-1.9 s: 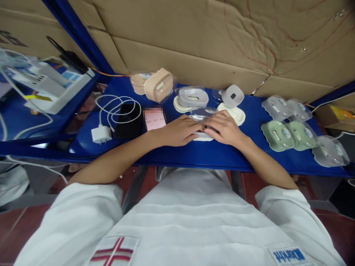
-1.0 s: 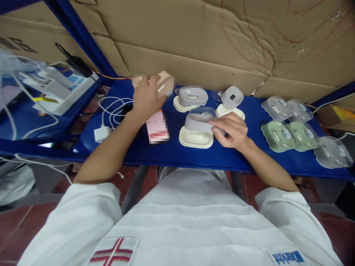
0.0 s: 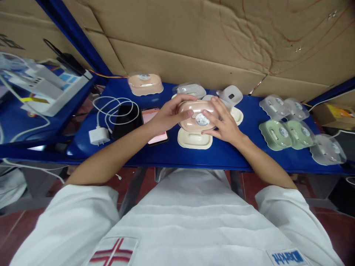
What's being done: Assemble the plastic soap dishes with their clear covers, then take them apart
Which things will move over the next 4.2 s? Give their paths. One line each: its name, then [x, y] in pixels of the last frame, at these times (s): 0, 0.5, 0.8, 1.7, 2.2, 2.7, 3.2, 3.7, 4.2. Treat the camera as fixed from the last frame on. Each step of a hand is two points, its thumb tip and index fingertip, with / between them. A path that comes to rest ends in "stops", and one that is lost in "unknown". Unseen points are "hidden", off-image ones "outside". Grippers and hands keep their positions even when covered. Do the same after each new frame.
clear cover: [200, 117] [218, 93] [216, 98] hidden hidden hidden hidden hidden hidden
peach soap dish insert: [196, 116] [198, 110] [197, 108] [212, 95] [215, 105] stops
cream soap dish base: hidden [198, 124] [198, 121] [198, 113] [197, 109] [220, 92] stops
clear cover: [144, 78] [144, 78] [144, 78] [144, 78] [144, 78] [148, 78] [155, 82] [159, 80] [191, 96]
peach soap dish insert: [145, 83] [145, 83] [145, 83] [145, 83] [145, 83] [151, 83] [157, 88] [161, 85] [190, 99]
left hand: [197, 117]/[198, 101] [197, 126]/[196, 94] [196, 121]/[193, 92] [193, 116]/[191, 92] [190, 108]/[190, 95] [167, 91]/[150, 69] [162, 102]/[153, 83] [171, 97]/[153, 78] [192, 121]/[190, 89]
right hand: [201, 134]/[199, 112] [216, 111]/[223, 87] [212, 118]/[213, 96] [217, 110]/[212, 101] [207, 123]/[203, 107] [220, 105]/[218, 100] [215, 110]/[213, 98] [214, 112]/[215, 96] [204, 123]/[209, 99]

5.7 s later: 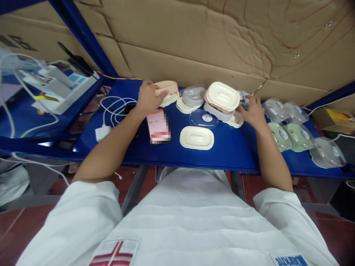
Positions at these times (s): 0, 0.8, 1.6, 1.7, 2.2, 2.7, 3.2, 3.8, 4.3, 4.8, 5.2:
cream soap dish base: [224, 95] [224, 95] [224, 95] [224, 95] [224, 95] [224, 95] [224, 100] [244, 95] [245, 111] stops
green soap dish insert: [280, 137] [259, 128] [252, 124] [253, 124] [253, 122] [230, 84] [220, 83] stops
cream soap dish base: hidden [254, 136] [245, 131] [245, 132] [250, 129] stops
clear cover: [278, 106] [278, 106] [278, 106] [278, 106] [278, 106] [278, 106] [278, 106] [278, 106] [273, 104] [273, 105] [278, 95]
grey soap dish insert: [276, 111] [276, 111] [276, 111] [276, 111] [276, 111] [276, 111] [276, 111] [276, 111] [271, 107] [271, 108] [276, 98]
left hand: [171, 90]/[163, 91] [171, 100]/[165, 89] [185, 106]/[184, 94] [186, 109]/[187, 97] [201, 150]/[204, 140] [199, 151]/[203, 143] stops
right hand: [237, 107]/[245, 97] [258, 127]/[267, 118] [250, 127]/[254, 121] [248, 128]/[254, 121] [256, 123]/[261, 120] [238, 99]/[239, 90] [224, 112]/[222, 109] [240, 105]/[238, 101] [268, 111]/[274, 104] [266, 114]/[277, 103] [274, 101]/[288, 95]

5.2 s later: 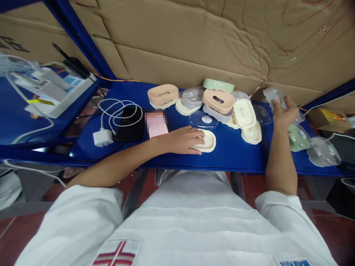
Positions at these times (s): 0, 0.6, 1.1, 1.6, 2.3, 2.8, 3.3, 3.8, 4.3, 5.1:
clear cover: [276, 96] [208, 114] [209, 110] [256, 93] [249, 97] stops
grey soap dish insert: [273, 99] [205, 116] [205, 115] [205, 113] [208, 117] [208, 120] [207, 121] [207, 120] [217, 110] [182, 82]
cream soap dish base: hidden hidden hidden [208, 114] [210, 117] [210, 120] [209, 121] [209, 120] [198, 108] [151, 85]
left hand: [201, 152]/[202, 145] [205, 135]/[200, 96] [206, 133]/[199, 96] [202, 129]/[199, 99] [205, 135]/[204, 104] [204, 140]/[208, 110] [203, 138]/[209, 111] [202, 136]/[208, 108] [196, 121]/[197, 103] [154, 89]/[145, 90]
right hand: [272, 102]/[285, 96] [211, 132]/[210, 118] [211, 129]/[212, 110] [253, 98]/[259, 89] [224, 123]/[226, 101] [206, 137]/[202, 125] [205, 139]/[203, 126] [206, 136]/[203, 124] [219, 126]/[216, 115] [178, 86]/[184, 84]

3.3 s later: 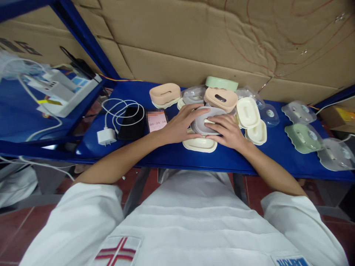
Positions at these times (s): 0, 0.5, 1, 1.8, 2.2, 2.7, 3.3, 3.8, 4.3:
grey soap dish insert: [208, 120] [208, 120] [219, 109] [184, 80] [190, 82] [183, 82] [191, 82] stops
cream soap dish base: [207, 121] [206, 121] [194, 108] [151, 85] [149, 84] [147, 86] [147, 84] [134, 86] [134, 86]
clear cover: [312, 135] [312, 135] [312, 135] [312, 135] [312, 135] [312, 135] [312, 135] [302, 131] [308, 134]
green soap dish insert: [304, 138] [304, 138] [304, 138] [304, 138] [304, 138] [304, 138] [304, 138] [297, 134] [292, 128]
left hand: [204, 138]/[210, 110] [203, 136]/[209, 107] [196, 121]/[198, 102] [155, 89]/[148, 90] [151, 85]/[142, 88] [155, 91]/[146, 94] [156, 89]/[152, 89] [165, 92]/[166, 91] [188, 107]/[190, 101]
right hand: [206, 138]/[204, 126] [207, 136]/[204, 124] [220, 126]/[217, 114] [179, 85]/[186, 83] [205, 84]/[203, 75] [185, 85]/[186, 83] [216, 77]/[210, 69] [287, 131]/[304, 123] [297, 132]/[306, 123]

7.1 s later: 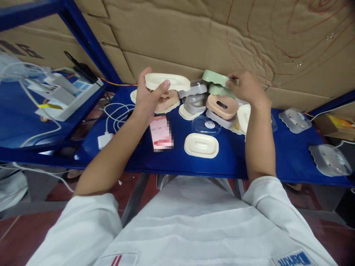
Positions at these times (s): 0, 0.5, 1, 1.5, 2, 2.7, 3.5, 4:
green soap dish insert: [217, 78] [222, 87] stops
cream soap dish base: [168, 82] [172, 83] [212, 67] [231, 82] stops
clear cover: [300, 117] [300, 117] [300, 117] [300, 117] [290, 114] [300, 101] [195, 98] [206, 86]
grey soap dish insert: [295, 120] [295, 120] [295, 120] [295, 120] [288, 117] [297, 103] [192, 104] hidden
left hand: [169, 81]/[153, 67] [171, 83]/[158, 70] [176, 87]/[174, 73] [183, 95]/[183, 87] [188, 101]/[187, 100] [195, 114]/[194, 104] [193, 116]/[185, 84] unknown
right hand: [224, 82]/[223, 82] [206, 84]/[202, 74] [221, 77]/[218, 73] [247, 81]/[247, 73] [280, 119]/[292, 111] [292, 105]/[309, 94] [197, 108]/[198, 87] [210, 97]/[210, 81]

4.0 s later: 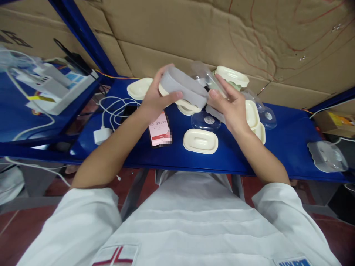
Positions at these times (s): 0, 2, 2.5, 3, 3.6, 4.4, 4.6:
clear cover: [207, 79] [185, 122] stops
cream soap dish base: hidden [147, 77] [160, 85] [158, 84] stops
clear cover: [333, 154] [333, 154] [333, 154] [328, 153] [248, 107] [191, 104] [184, 112]
grey soap dish insert: [328, 157] [328, 157] [328, 157] [323, 155] [243, 110] hidden hidden
right hand: [211, 91]/[211, 74] [275, 111]/[276, 108] [291, 112]/[298, 105] [308, 149]/[327, 150] [234, 128]/[246, 106] [187, 109]/[183, 98] [182, 120]/[176, 111]

